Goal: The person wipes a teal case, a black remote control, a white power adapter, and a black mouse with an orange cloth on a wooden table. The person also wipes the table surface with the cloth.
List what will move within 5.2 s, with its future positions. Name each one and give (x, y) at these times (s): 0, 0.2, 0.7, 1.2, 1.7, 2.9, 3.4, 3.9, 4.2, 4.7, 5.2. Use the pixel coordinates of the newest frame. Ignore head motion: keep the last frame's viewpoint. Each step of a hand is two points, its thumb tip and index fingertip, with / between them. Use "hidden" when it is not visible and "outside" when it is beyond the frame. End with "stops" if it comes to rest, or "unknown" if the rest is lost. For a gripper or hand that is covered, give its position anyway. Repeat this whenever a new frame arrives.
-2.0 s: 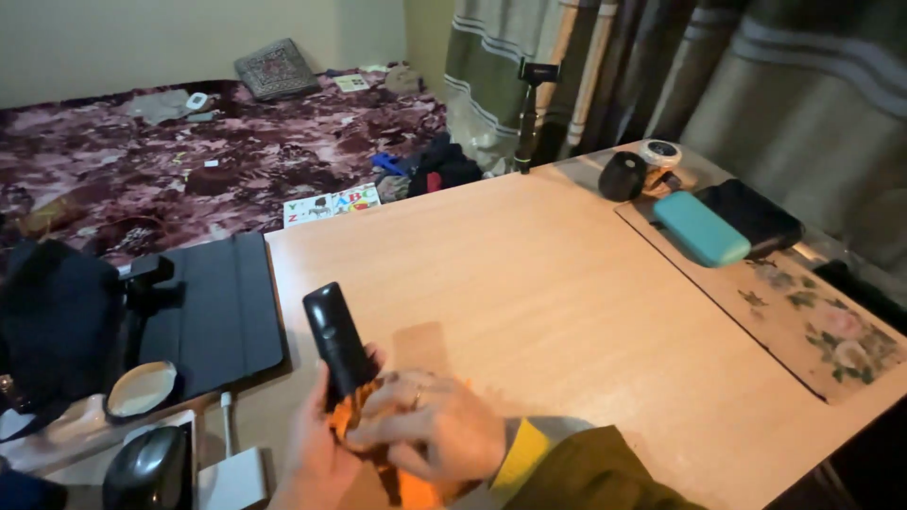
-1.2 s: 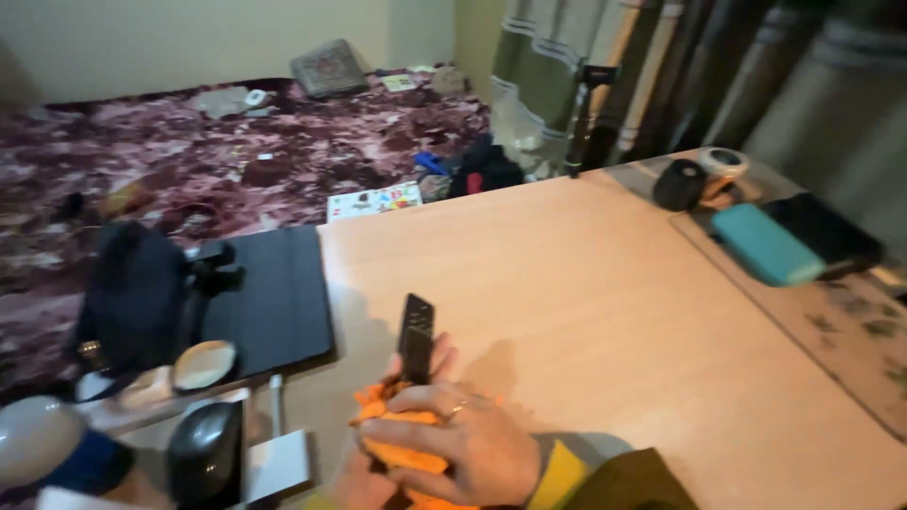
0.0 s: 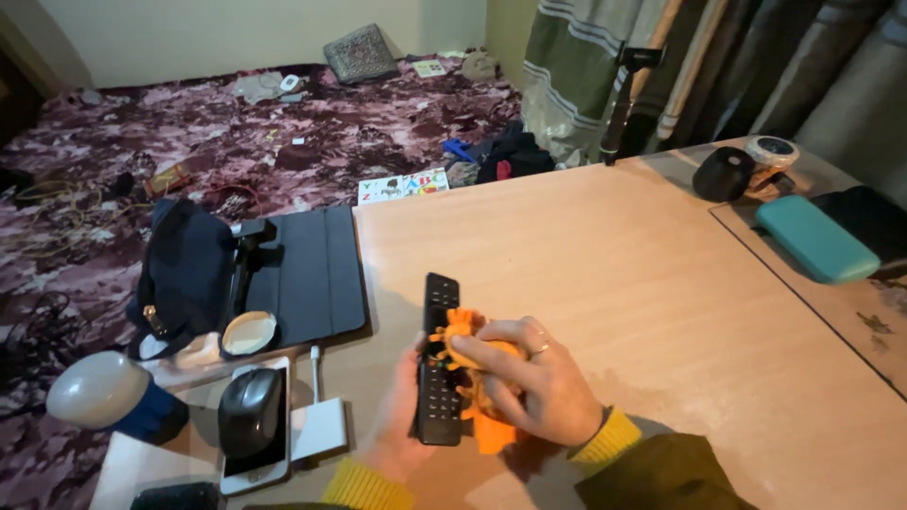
black remote control: (439, 360) (434, 363) (443, 361) (449, 364) (470, 380) (440, 359) (426, 357) (410, 343) (410, 343) (354, 335) (403, 338)
orange cloth: (482, 382) (472, 397) (482, 365) (491, 382) (495, 354) (508, 368) (473, 430) (461, 414) (457, 443) (479, 468) (549, 378)
left hand: (423, 335)/(468, 330) (418, 334)/(466, 321) (430, 333)/(480, 334) (431, 338)/(473, 339) (453, 348)/(485, 358) (417, 337)/(463, 330) (409, 334)/(451, 323) (388, 335)/(398, 301) (390, 336)/(402, 304) (325, 331)/(354, 295) (378, 333)/(373, 297)
right hand: (493, 365)/(461, 341) (475, 379)/(436, 357) (505, 347)/(471, 325) (487, 355)/(466, 342) (503, 335)/(465, 310) (512, 338)/(489, 324) (472, 391)/(432, 373) (480, 389)/(446, 369) (458, 408)/(421, 371) (455, 425)/(441, 428) (435, 408)/(436, 329)

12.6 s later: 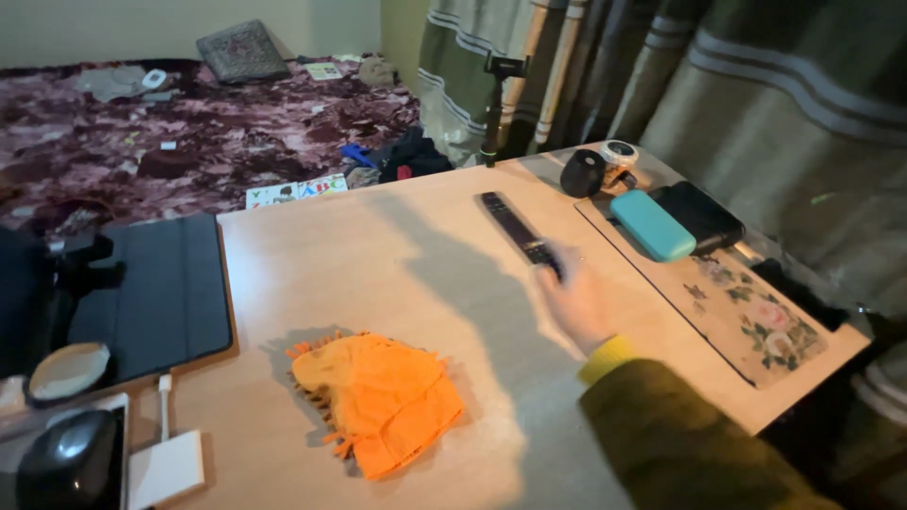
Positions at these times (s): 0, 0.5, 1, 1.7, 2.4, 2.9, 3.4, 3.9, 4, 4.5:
black remote control: (522, 237) (602, 234) stops
orange cloth: (380, 399) (380, 399) (380, 399) (351, 416) (339, 395) (333, 403) (335, 404) (314, 420) (316, 418) (327, 424)
white adapter with short cable: (166, 469) (166, 469) (166, 469) (174, 449) (291, 334) (294, 359) (298, 359) (301, 344) (303, 343) (274, 352)
right hand: (537, 267)/(547, 242) (560, 237)/(587, 228) (579, 242)/(577, 252) (331, 399)/(338, 369) (317, 347)/(311, 327) (324, 367)/(299, 337) (330, 362)/(310, 327) (295, 376)/(272, 357) (294, 375)/(273, 352) (313, 384)/(291, 359)

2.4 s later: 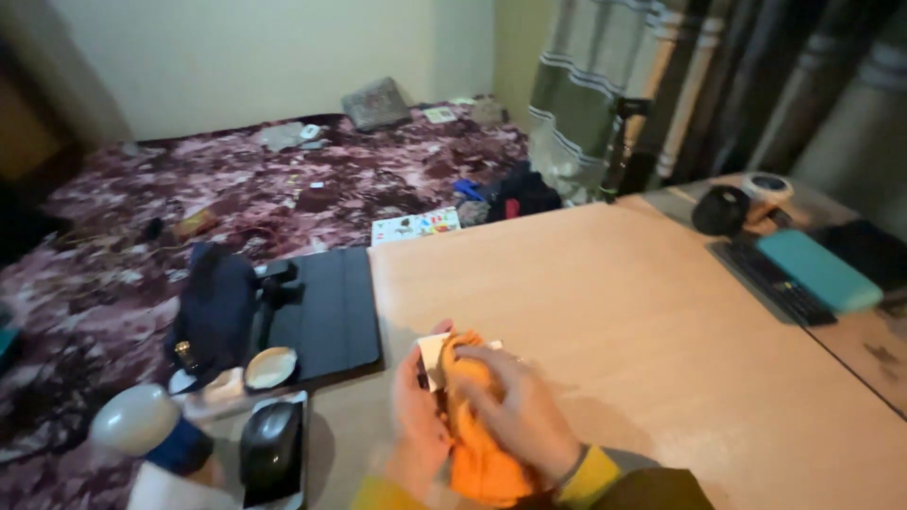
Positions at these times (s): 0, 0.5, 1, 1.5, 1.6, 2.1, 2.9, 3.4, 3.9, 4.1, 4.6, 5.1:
orange cloth: (479, 422) (472, 429) (475, 430) (461, 441) (463, 440) (466, 447) (468, 443) (480, 440) (494, 436) (486, 449) (454, 482) (431, 483)
white adapter with short cable: (434, 358) (435, 382) (440, 383) (446, 369) (448, 369) (422, 374) (435, 391) (449, 404) (465, 387) (460, 392) (417, 364) (410, 390)
left hand: (425, 347)/(443, 327) (413, 371)/(443, 350) (423, 384)/(444, 343) (401, 368)/(458, 342) (402, 368)/(461, 342) (398, 365)/(424, 337) (413, 381)/(411, 371) (442, 362)/(473, 362) (472, 374)/(472, 364) (456, 368)/(483, 367) (412, 361)/(425, 331) (370, 359)/(419, 379)
right hand: (464, 375)/(458, 356) (466, 393)/(447, 364) (472, 390)/(456, 355) (449, 399)/(430, 379) (449, 398)/(432, 375) (457, 408)/(440, 382) (465, 401)/(438, 376) (477, 386)/(451, 367) (494, 388)/(467, 349) (476, 381)/(459, 353) (443, 429)/(432, 412) (431, 456)/(407, 435)

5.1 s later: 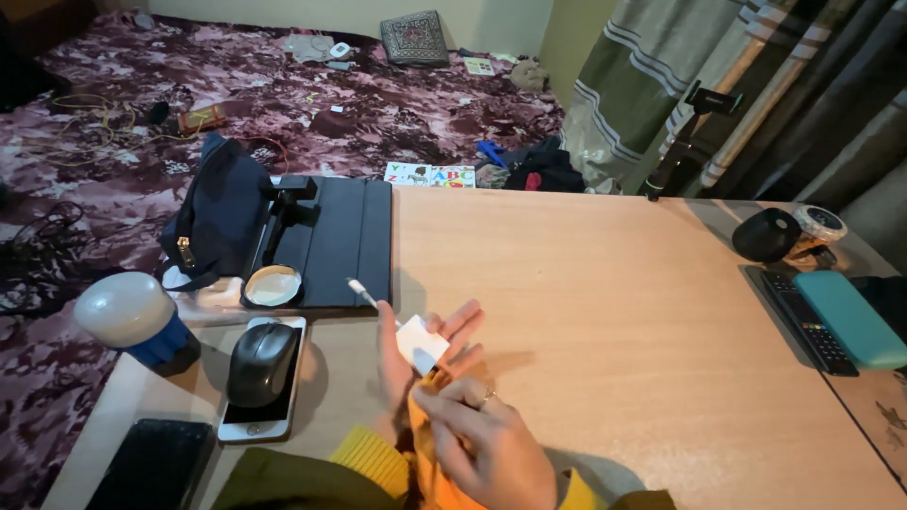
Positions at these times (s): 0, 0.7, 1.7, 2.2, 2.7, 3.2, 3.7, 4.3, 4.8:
orange cloth: (432, 446) (460, 442) (474, 426) (470, 425) (466, 434) (468, 442) (475, 432) (480, 413) (483, 418)
white adapter with short cable: (421, 344) (444, 346) (458, 372) (453, 371) (452, 358) (453, 350) (457, 351) (459, 385) (453, 397)
left hand: (386, 303)/(435, 336) (401, 317)/(464, 347) (446, 348)/(447, 387) (436, 345)/(479, 376) (434, 342)/(483, 357) (432, 359)/(471, 359) (427, 343)/(487, 376) (462, 323)/(503, 344) (433, 321)/(478, 293)
right hand: (440, 420)/(418, 392) (452, 393)/(448, 358) (482, 374)/(470, 341) (476, 376)/(463, 340) (470, 385)/(457, 346) (469, 391)/(456, 357) (475, 379)/(455, 349) (484, 371)/(466, 349) (473, 371)/(462, 353)

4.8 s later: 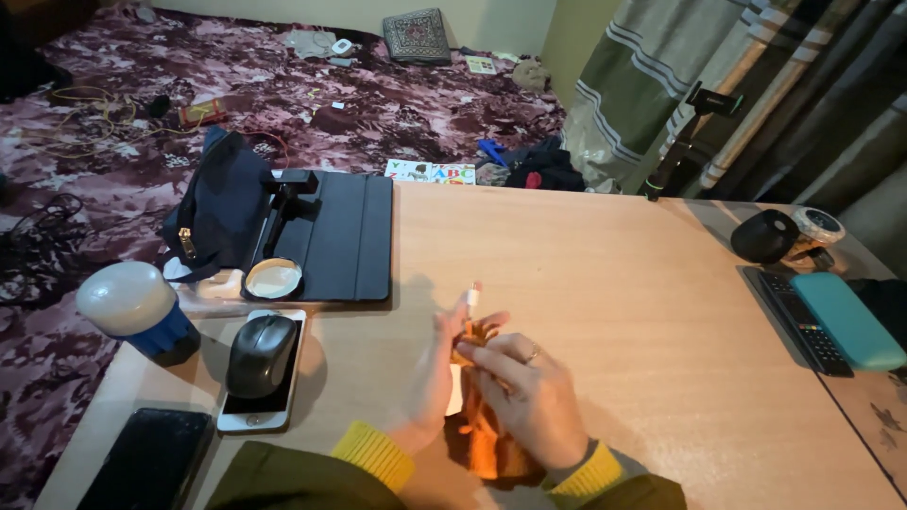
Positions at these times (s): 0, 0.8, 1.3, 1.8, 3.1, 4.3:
orange cloth: (485, 411) (474, 411) (491, 404) (511, 388) (555, 371) (555, 371)
white adapter with short cable: (455, 390) (450, 396) (446, 381) (483, 372) (452, 363) (460, 375)
left hand: (438, 314)/(481, 288) (437, 312)/(498, 308) (450, 312)/(484, 304) (479, 326)/(486, 316) (396, 297)/(417, 307) (389, 292)/(417, 324)
right hand: (475, 364)/(465, 347) (472, 367)/(470, 350) (496, 357)/(492, 340) (520, 340)/(517, 320) (496, 347)/(520, 293) (444, 400)/(463, 342)

